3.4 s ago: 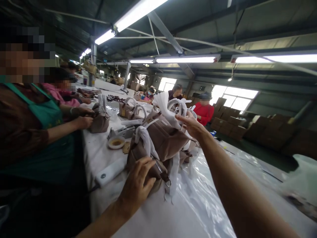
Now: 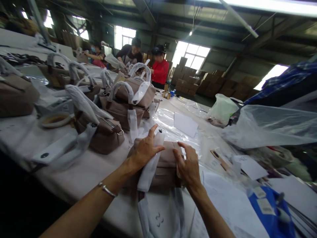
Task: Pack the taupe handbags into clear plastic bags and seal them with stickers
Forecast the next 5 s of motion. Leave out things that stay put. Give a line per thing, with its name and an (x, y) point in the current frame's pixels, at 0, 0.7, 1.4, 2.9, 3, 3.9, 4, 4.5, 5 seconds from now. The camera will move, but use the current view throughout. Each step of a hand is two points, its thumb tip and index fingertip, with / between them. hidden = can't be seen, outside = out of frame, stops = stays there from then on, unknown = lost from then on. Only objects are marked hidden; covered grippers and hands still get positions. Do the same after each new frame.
taupe handbag with wrapped handles: (158, 167) (154, 155) (171, 171) (164, 150) stops
left hand: (163, 147)/(156, 125) (158, 160)/(149, 164) (151, 157)/(152, 148) (171, 127)/(167, 131) (171, 127)/(166, 131) (160, 137)/(154, 136) (160, 130)/(157, 125) (164, 123)/(164, 123) (169, 128)/(169, 127)
right hand: (175, 149)/(178, 141) (145, 137)/(147, 139) (156, 145)/(157, 150) (167, 138)/(167, 132) (168, 139)/(165, 132) unknown

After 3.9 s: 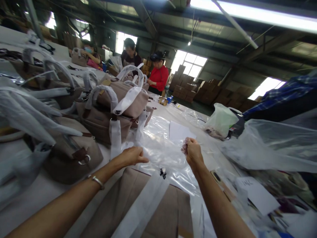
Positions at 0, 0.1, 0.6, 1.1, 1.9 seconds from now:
clear plastic bag: (163, 151) (164, 150) (163, 151) (164, 150) (171, 156)
left hand: (148, 158)/(142, 156) (149, 150)/(146, 142) (154, 141)/(155, 139) (161, 148)/(161, 146) (159, 152)/(160, 146)

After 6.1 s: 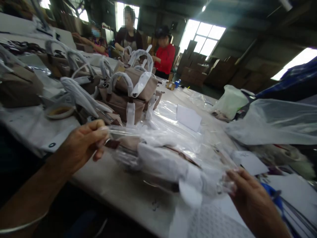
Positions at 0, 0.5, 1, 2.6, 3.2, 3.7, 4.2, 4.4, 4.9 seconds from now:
taupe handbag with wrapped handles: (158, 165) (174, 166) (194, 176) (188, 169) (211, 166) (229, 130) (184, 150) (170, 156) (168, 150)
clear plastic bag: (166, 162) (191, 157) (211, 157) (193, 160) (219, 156) (233, 118) (179, 157) (162, 170) (163, 174)
left hand: (110, 125)/(103, 133) (147, 109)/(140, 115) (167, 83)/(162, 87) (186, 123)/(189, 124) (171, 208)/(182, 194) (166, 135)/(166, 136) (151, 142)/(155, 138) (149, 204)/(169, 178) (164, 230)/(167, 228)
right hand: (230, 176)/(232, 179) (276, 162)/(275, 158) (311, 133)/(311, 130) (207, 133)/(200, 120) (227, 113)/(228, 118) (251, 93)/(253, 82) unknown

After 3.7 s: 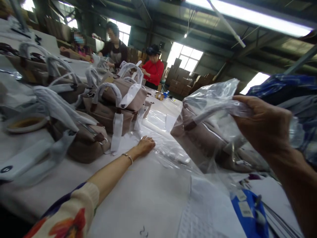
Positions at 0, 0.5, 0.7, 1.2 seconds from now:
taupe handbag with wrapped handles: (213, 142) (174, 163) (160, 171) (158, 165)
clear plastic bag: (215, 131) (170, 172) (151, 189) (153, 194)
left hand: (156, 147)/(156, 148) (139, 157)/(144, 153) (136, 237)/(159, 199) outside

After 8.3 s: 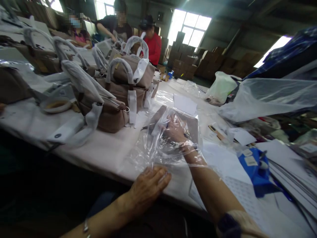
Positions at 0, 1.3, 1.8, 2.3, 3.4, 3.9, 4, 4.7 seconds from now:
taupe handbag with wrapped handles: (173, 131) (173, 127) (171, 128) (177, 126) stops
clear plastic bag: (166, 142) (175, 147) (173, 144) (176, 142) (185, 137) stops
left hand: (162, 187)/(169, 177) (145, 158)/(152, 153) (136, 180)/(150, 169) (175, 119)/(179, 114) (184, 131)/(195, 128) (181, 143)/(196, 137) (182, 145)/(196, 142) (206, 213)/(214, 207)
right hand: (163, 123)/(168, 116) (168, 128)/(171, 117) (164, 121)/(166, 113) (181, 125)/(182, 116) (195, 120)/(194, 123) (220, 128)/(220, 132) (220, 131)/(220, 135) (248, 182)/(248, 185)

